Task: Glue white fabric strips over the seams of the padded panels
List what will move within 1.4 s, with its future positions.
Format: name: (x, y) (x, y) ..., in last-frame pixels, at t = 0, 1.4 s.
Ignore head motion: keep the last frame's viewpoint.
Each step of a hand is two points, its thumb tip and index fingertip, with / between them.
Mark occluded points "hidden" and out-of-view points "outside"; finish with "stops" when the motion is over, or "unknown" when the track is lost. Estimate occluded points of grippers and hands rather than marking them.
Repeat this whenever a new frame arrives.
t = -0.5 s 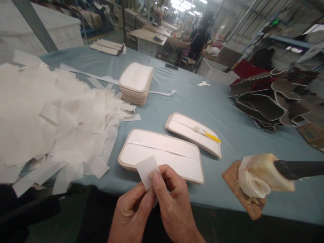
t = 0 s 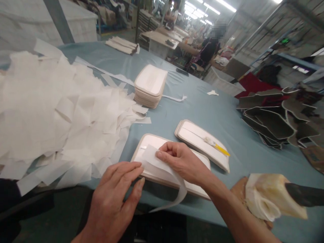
left hand: (139, 179)/(145, 172) (135, 169)/(140, 163)
right hand: (154, 153)/(159, 160) (150, 147)/(153, 152)

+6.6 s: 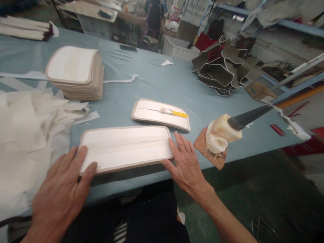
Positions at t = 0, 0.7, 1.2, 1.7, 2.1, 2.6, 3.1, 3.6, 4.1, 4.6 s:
yellow-handled glue brush: (174, 113) (174, 113) (174, 113) (174, 113) (174, 113) (174, 113) (174, 113) (172, 114) (176, 104) (154, 99)
right hand: (159, 159)/(167, 138) (140, 167)/(146, 141) (139, 168)/(145, 142) (116, 181)/(123, 147) (145, 168)/(152, 143) (153, 163)/(159, 144) (184, 116)/(184, 109) (178, 117)/(177, 115) (177, 100)/(175, 105) (152, 94)/(151, 101)

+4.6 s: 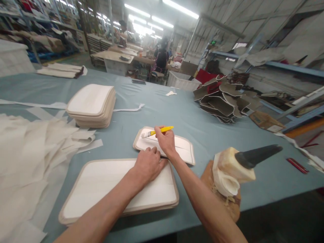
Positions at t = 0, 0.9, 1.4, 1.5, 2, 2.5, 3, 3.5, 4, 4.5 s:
yellow-handled glue brush: (157, 131) (193, 140) (202, 142) (203, 143) (185, 137) (197, 136) (228, 162) (207, 157) (182, 142) hidden
white padded panel with beige edging: (165, 144) (165, 144) (165, 144) (165, 144) (165, 144) (165, 144) (168, 141) (170, 134) (169, 119) (165, 147)
left hand: (166, 158)/(159, 156) (165, 159)/(161, 158) (165, 158)/(161, 157) (166, 159)/(160, 157) (167, 158)/(159, 156) (167, 151)/(159, 151) (171, 152)/(168, 147) (173, 133)/(170, 133) (164, 124)/(166, 121) (143, 154)/(154, 149)
right hand: (156, 126)/(154, 132) (192, 137)/(190, 143) (200, 141)/(199, 146) (200, 141)/(199, 145) (181, 136)/(181, 141) (198, 128)/(193, 135) (232, 155)/(223, 159) (214, 152)/(206, 156) (187, 139)/(185, 145) (202, 155)/(187, 155)

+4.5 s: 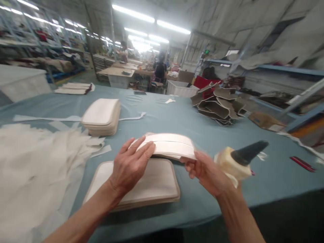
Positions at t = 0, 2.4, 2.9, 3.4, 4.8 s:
white fabric strip: hidden (48, 149) (51, 140) (33, 176) (123, 193)
white padded panel with beige edging: (163, 145) (136, 182) stops
right hand: (191, 148)/(182, 150) (44, 147)/(56, 151) (47, 134)/(57, 137) (18, 169)/(39, 174) (97, 178)/(117, 182)

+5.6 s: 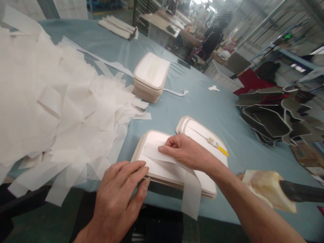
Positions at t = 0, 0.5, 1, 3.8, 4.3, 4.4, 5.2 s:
white fabric strip: (186, 172) (186, 168) (185, 164) (164, 151) (163, 150) (162, 149) (169, 155)
left hand: (144, 176)/(149, 171) (134, 166)/(137, 159) (132, 155)/(136, 146) unknown
right hand: (159, 148)/(170, 157) (159, 147)/(171, 155) (158, 147)/(169, 154) (212, 161)/(213, 164) (213, 163)/(215, 165) (214, 164)/(215, 165) (191, 189)/(194, 163)

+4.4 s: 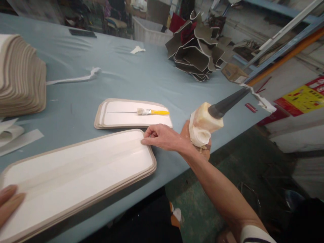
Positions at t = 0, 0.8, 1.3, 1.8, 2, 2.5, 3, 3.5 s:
white fabric strip: (86, 165) (96, 169) stops
right hand: (143, 142)/(148, 141) (122, 190)/(119, 158) (129, 182)/(125, 155) (130, 182)/(126, 156) (123, 157)/(118, 141) (105, 142)/(103, 138) (86, 171)/(99, 142) (86, 177)/(92, 147)

